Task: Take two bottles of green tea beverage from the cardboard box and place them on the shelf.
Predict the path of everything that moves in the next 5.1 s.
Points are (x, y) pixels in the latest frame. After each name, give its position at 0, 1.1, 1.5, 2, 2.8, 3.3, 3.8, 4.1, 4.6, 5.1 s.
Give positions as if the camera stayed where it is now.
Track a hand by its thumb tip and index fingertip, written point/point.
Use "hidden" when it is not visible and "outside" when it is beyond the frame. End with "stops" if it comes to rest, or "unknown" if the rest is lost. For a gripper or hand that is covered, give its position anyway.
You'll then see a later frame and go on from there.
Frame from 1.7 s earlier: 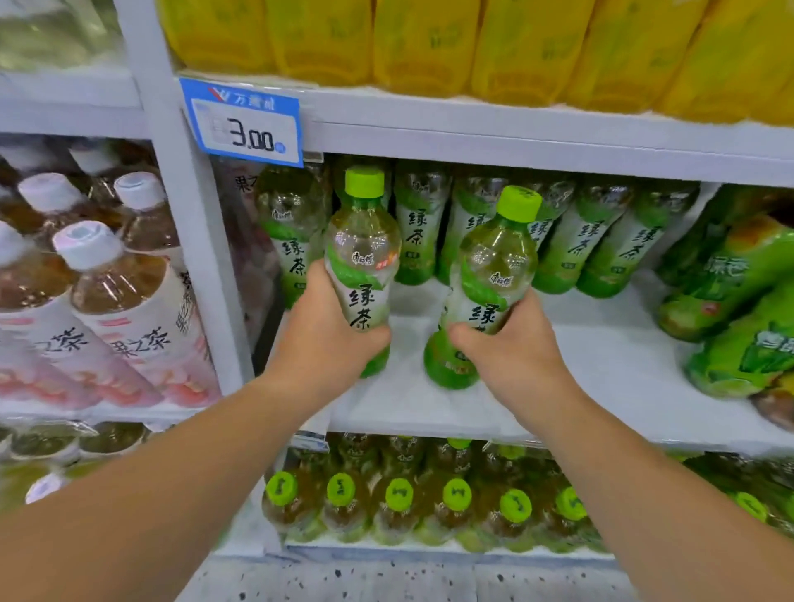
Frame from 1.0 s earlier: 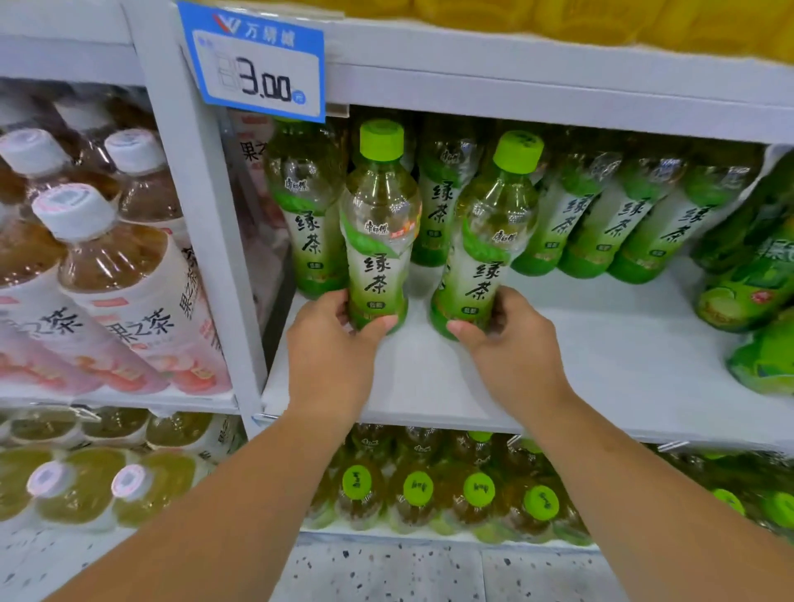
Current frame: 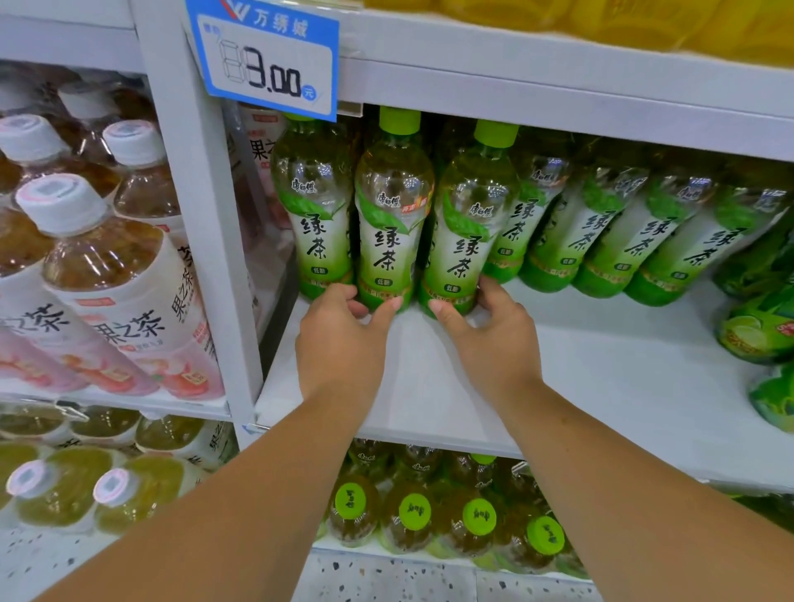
green tea bottle: (469, 220) (477, 234) stops
left hand: (396, 291)/(354, 285) (382, 291)/(361, 284) (368, 392)/(365, 401) unknown
right hand: (430, 297)/(461, 270) (448, 301)/(471, 292) (514, 419)/(530, 402) unknown

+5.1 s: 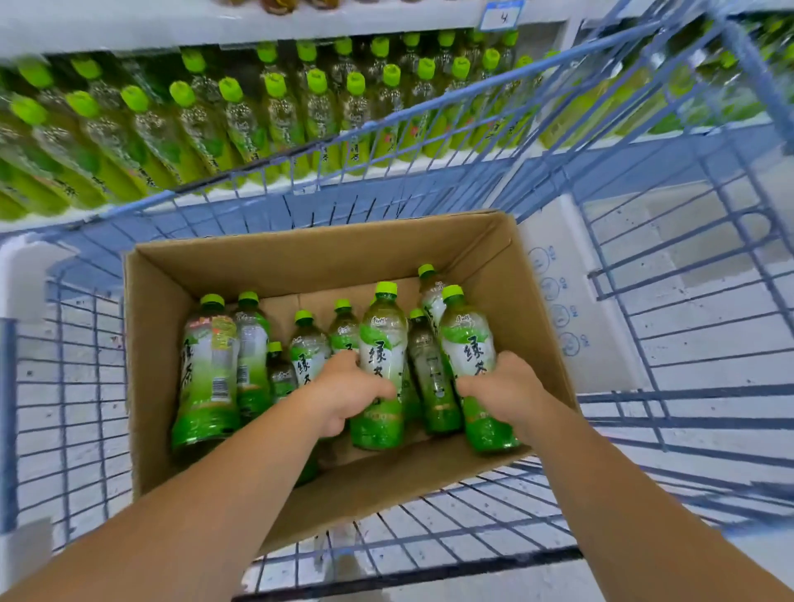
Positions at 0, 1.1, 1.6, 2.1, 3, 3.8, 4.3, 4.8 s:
green tea bottle: (381, 365) outside outside outside outside outside outside outside
green tea bottle: (473, 367) outside outside outside outside outside outside outside
left hand: (398, 395)/(373, 372) outside outside outside outside outside outside outside
right hand: (458, 388)/(471, 382) outside outside outside outside outside outside outside

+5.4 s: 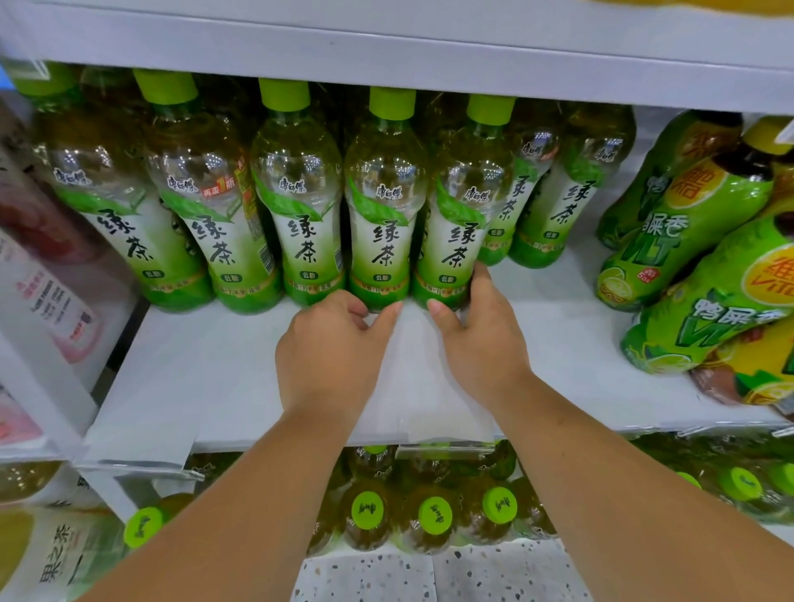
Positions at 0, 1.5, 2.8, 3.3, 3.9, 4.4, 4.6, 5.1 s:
green tea bottle: (385, 201) (385, 223) stops

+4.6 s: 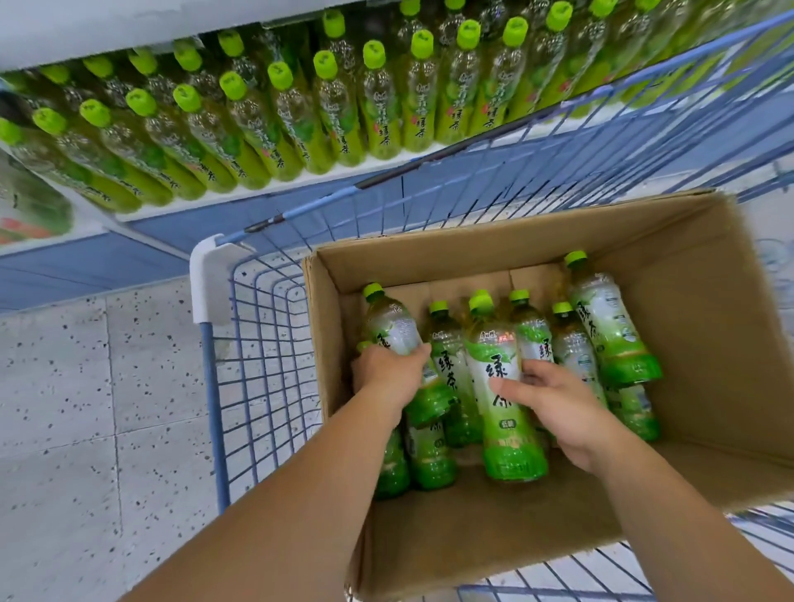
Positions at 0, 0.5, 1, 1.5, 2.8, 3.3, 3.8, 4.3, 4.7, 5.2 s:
green tea bottle: (404, 353) (419, 355) (413, 382) outside outside outside outside outside outside outside
green tea bottle: (500, 386) (498, 378) (521, 381) (424, 406) outside outside outside outside outside outside
left hand: (429, 341)/(404, 364) (457, 361)/(420, 363) (449, 381)/(407, 363) (204, 471)/(171, 392) outside outside outside outside outside outside
right hand: (492, 378)/(503, 360) (489, 368)/(495, 355) (509, 363)/(510, 349) (409, 350)/(431, 308) outside outside outside outside outside outside

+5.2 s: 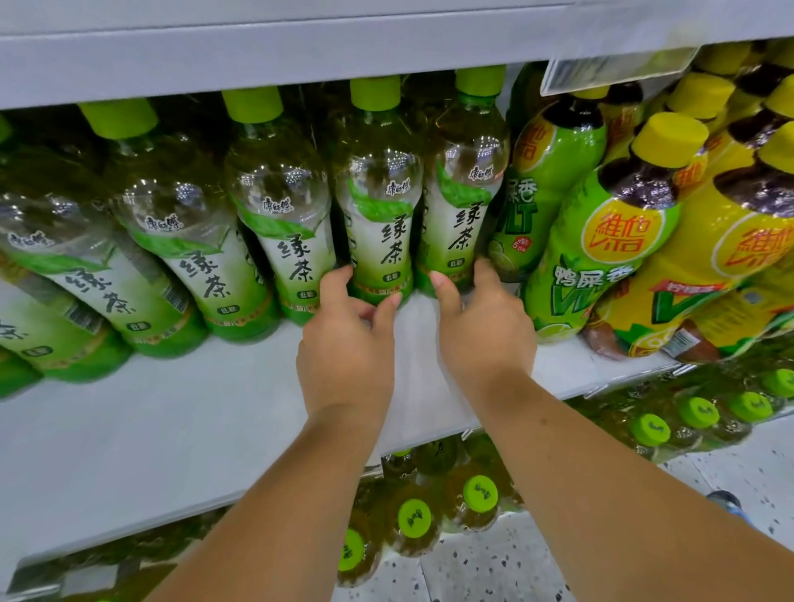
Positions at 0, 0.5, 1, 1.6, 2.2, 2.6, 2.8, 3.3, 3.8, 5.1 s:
green tea bottle: (378, 195) (378, 198) (374, 226) stops
green tea bottle: (462, 184) (460, 187) (454, 213) stops
left hand: (394, 286)/(349, 260) (393, 286)/(348, 257) (384, 296)/(347, 254) (315, 443)/(308, 404) unknown
right hand: (440, 267)/(471, 255) (443, 268)/(479, 247) (438, 277)/(466, 265) (462, 436)/(474, 407) unknown

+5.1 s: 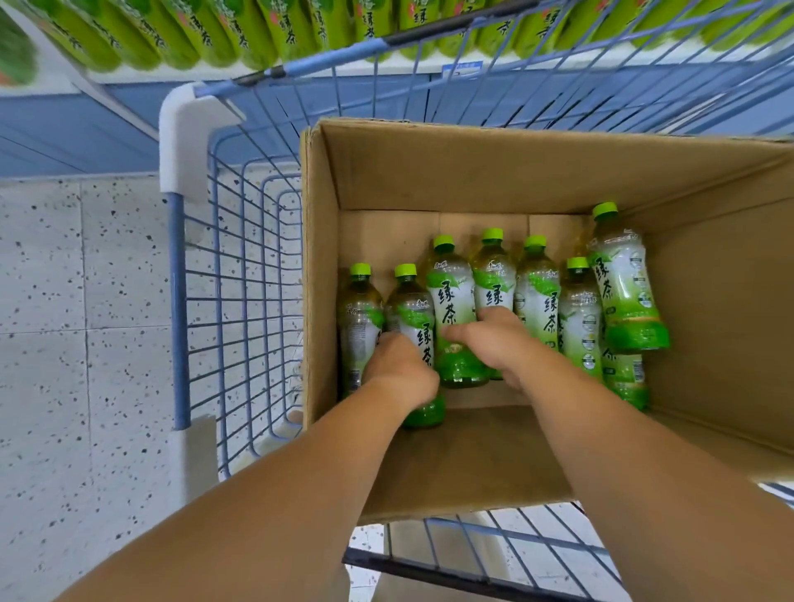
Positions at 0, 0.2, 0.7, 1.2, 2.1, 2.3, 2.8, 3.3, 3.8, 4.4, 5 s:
green tea bottle: (414, 344) (419, 346) (436, 347) (424, 333) hidden hidden hidden hidden outside outside outside
green tea bottle: (454, 310) (461, 315) (503, 327) (574, 339) hidden hidden hidden hidden outside outside outside
left hand: (424, 379)/(400, 354) (432, 379)/(415, 361) (456, 379)/(430, 357) (469, 403)/(410, 333) unknown
right hand: (442, 327)/(470, 320) (449, 337)/(462, 331) (478, 350)/(510, 319) (529, 376)/(568, 322) unknown

